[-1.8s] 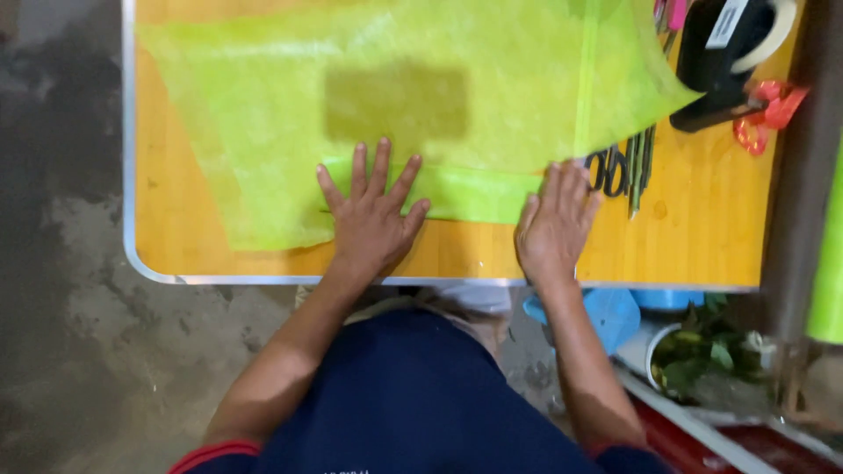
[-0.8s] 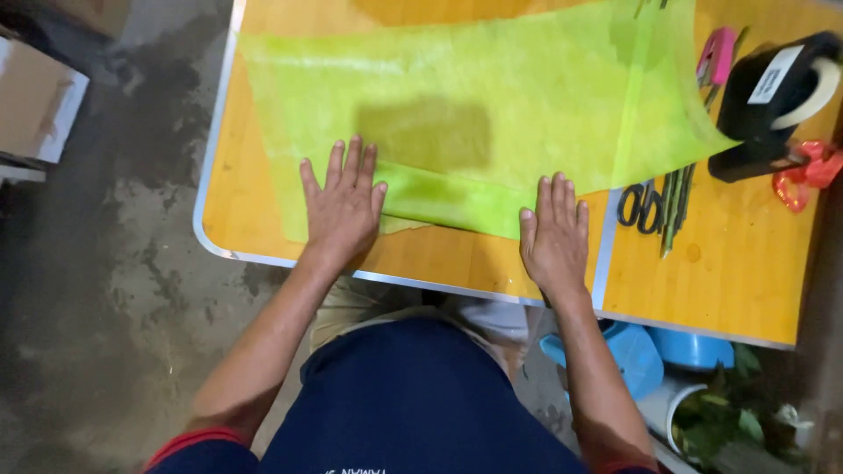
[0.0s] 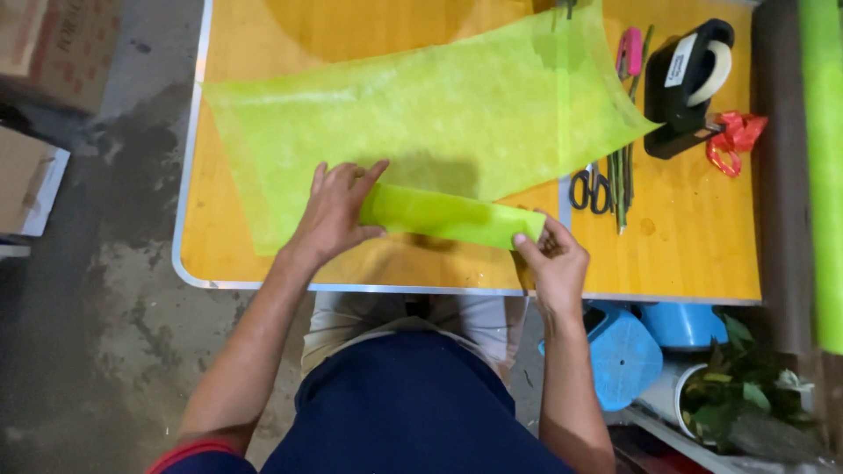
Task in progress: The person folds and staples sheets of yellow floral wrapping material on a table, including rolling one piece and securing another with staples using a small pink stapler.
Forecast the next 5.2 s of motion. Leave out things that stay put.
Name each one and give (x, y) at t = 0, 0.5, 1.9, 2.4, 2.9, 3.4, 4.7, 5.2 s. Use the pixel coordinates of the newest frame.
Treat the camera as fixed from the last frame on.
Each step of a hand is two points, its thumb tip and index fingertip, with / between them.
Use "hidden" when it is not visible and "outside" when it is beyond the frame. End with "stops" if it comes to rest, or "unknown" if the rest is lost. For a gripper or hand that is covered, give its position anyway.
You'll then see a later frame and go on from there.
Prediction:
folded yellow-green wrapping sheet: (450, 217) (408, 184) (382, 182) stops
left hand: (382, 237)/(385, 166) (325, 142)/(339, 142) (337, 189)/(351, 185) (306, 145)/(317, 141) (318, 141)/(322, 141) (319, 134)/(316, 136) (380, 190)/(363, 159) (314, 157)/(327, 138)
right hand: (517, 239)/(543, 214) (436, 277)/(440, 285) (411, 269)/(415, 255) (415, 269)/(419, 267) (426, 256)/(433, 257) (426, 258)/(436, 260) stops

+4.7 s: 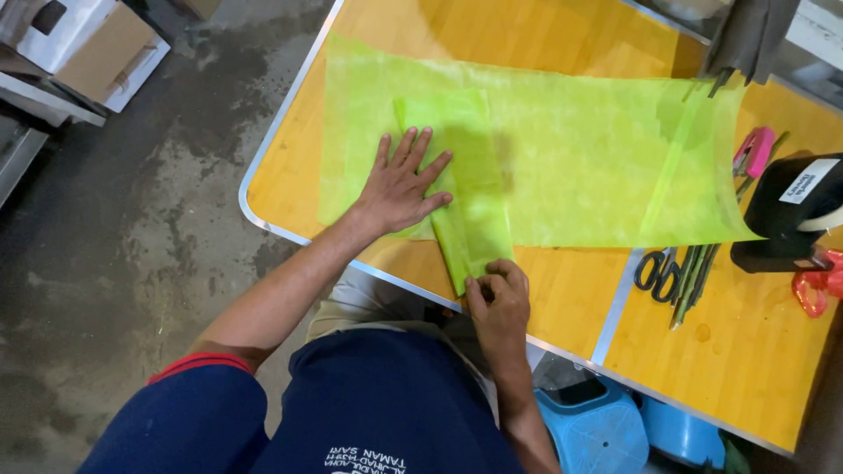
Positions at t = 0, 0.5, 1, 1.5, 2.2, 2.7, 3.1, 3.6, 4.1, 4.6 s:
left hand: (456, 193)/(449, 156) (405, 137)/(424, 124) (409, 106)/(404, 110) (412, 101)/(401, 100) (467, 229)/(442, 163) (461, 210)/(423, 136) (438, 147)/(398, 79) (466, 239)/(449, 181) (449, 186)/(420, 133) (446, 178)/(424, 122)
right hand: (468, 279)/(479, 285) (471, 280)/(480, 287) (474, 277)/(479, 283) (473, 276)/(480, 283) (472, 282)/(471, 270) (472, 284)/(470, 273) stops

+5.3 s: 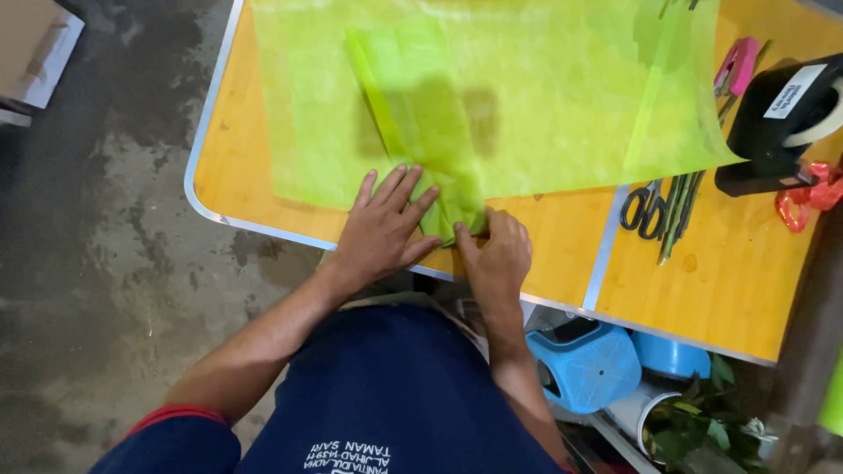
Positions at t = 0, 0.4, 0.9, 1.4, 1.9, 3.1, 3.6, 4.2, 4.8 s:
folded yellow-green wrapping sheet: (421, 132) (420, 132) (421, 127) (443, 140) (452, 148) (476, 172) (476, 161) (476, 167) (483, 167)
left hand: (445, 240)/(439, 187) (441, 241)/(443, 195) (441, 242)/(444, 187) (421, 250)/(422, 199) (416, 228)/(413, 202) (365, 221)/(388, 204) (383, 214)/(388, 206) (380, 225)/(385, 207) (381, 220)/(397, 196)
right hand: (460, 227)/(484, 217) (463, 223)/(516, 188) (459, 224)/(471, 205) (478, 247)/(467, 205) (417, 269)/(424, 246) (380, 240)/(391, 224) (385, 239)/(393, 195) (400, 215)/(404, 207) (421, 237)/(407, 197)

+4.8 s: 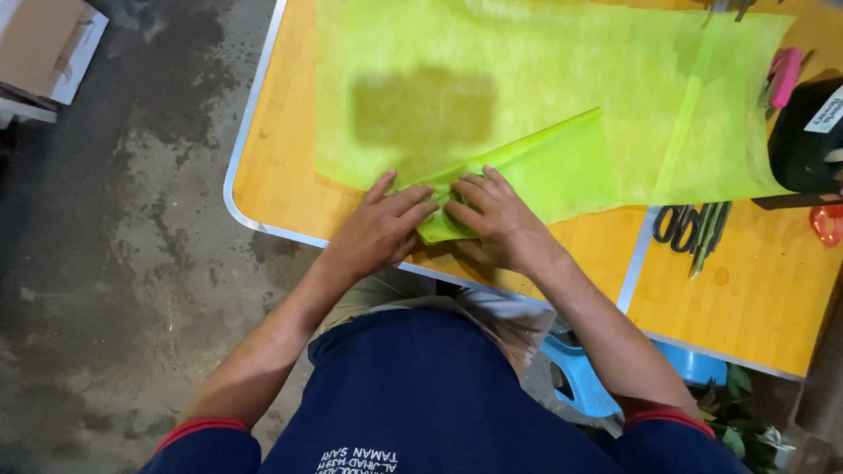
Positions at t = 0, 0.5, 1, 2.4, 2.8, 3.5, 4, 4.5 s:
folded yellow-green wrapping sheet: (523, 178) (519, 188) (511, 189) (509, 175) (507, 169) (511, 164) (520, 167) (520, 179)
left hand: (419, 228)/(436, 205) (412, 238)/(441, 196) (407, 234)/(439, 199) (413, 213)/(404, 192) (407, 208)/(397, 198) (435, 205)/(425, 177) (430, 203)/(420, 189) (430, 202)/(420, 194)
right hand: (456, 244)/(445, 206) (491, 189)/(471, 170) (542, 164)/(535, 143) (460, 208)/(468, 204) (457, 195)/(471, 195) (453, 196)/(460, 193) (451, 195)/(466, 190) (592, 189)/(596, 183)

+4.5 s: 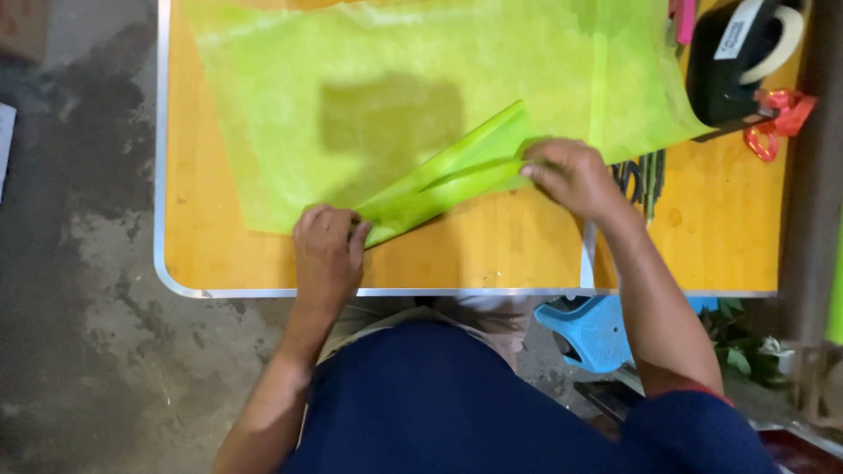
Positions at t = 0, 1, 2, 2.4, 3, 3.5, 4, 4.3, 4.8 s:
folded yellow-green wrapping sheet: (450, 179) (447, 175) (436, 183) (424, 191) (436, 184) (440, 181) (444, 182) stops
left hand: (368, 224)/(357, 220) (360, 228)/(368, 216) (359, 223)/(360, 209) (351, 230)/(324, 198) (387, 247)/(390, 231) (413, 216)/(413, 213) (420, 220)/(425, 183) (439, 228)/(448, 189) (440, 231)/(449, 198)
right hand: (523, 171)/(525, 164) (528, 141)/(540, 120) (439, 176)/(449, 162) (447, 169)/(448, 157) (450, 167)/(452, 155) (447, 166)/(452, 156) (462, 159)/(463, 152) (503, 132)/(514, 124) (483, 182)/(476, 156)

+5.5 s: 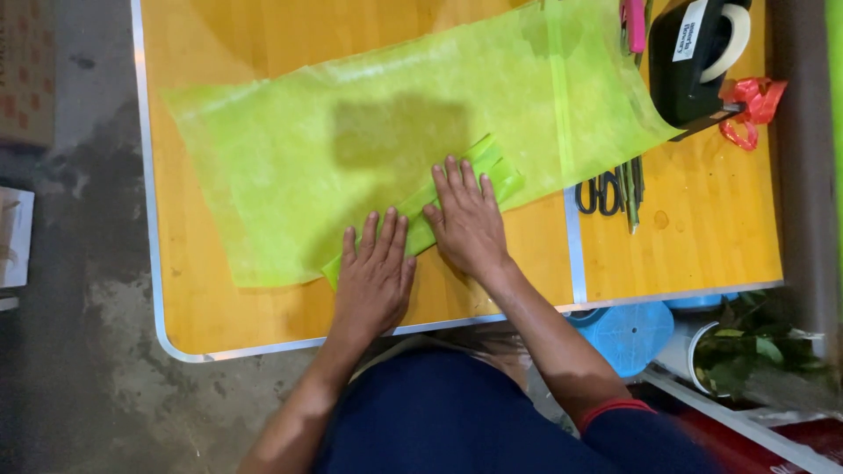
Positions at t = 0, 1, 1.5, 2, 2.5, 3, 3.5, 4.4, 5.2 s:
folded yellow-green wrapping sheet: (421, 217) (428, 210) (431, 214) (422, 213) (409, 226) (412, 223) (402, 215) (439, 225) (459, 241)
left hand: (412, 261)/(405, 218) (404, 267)/(404, 227) (401, 257)/(397, 217) (400, 257)/(396, 222) (364, 273)/(339, 269) (357, 253)/(349, 247) (367, 210)/(364, 229) (450, 119)/(442, 117) (458, 154)/(460, 139)
right hand: (424, 201)/(435, 168) (364, 226)/(369, 195) (462, 144)/(466, 112) (405, 243)/(385, 213) (409, 236)/(396, 205) (410, 233)/(397, 201) (430, 225)/(433, 170) (432, 149)/(435, 149) (665, 23)/(662, 51)

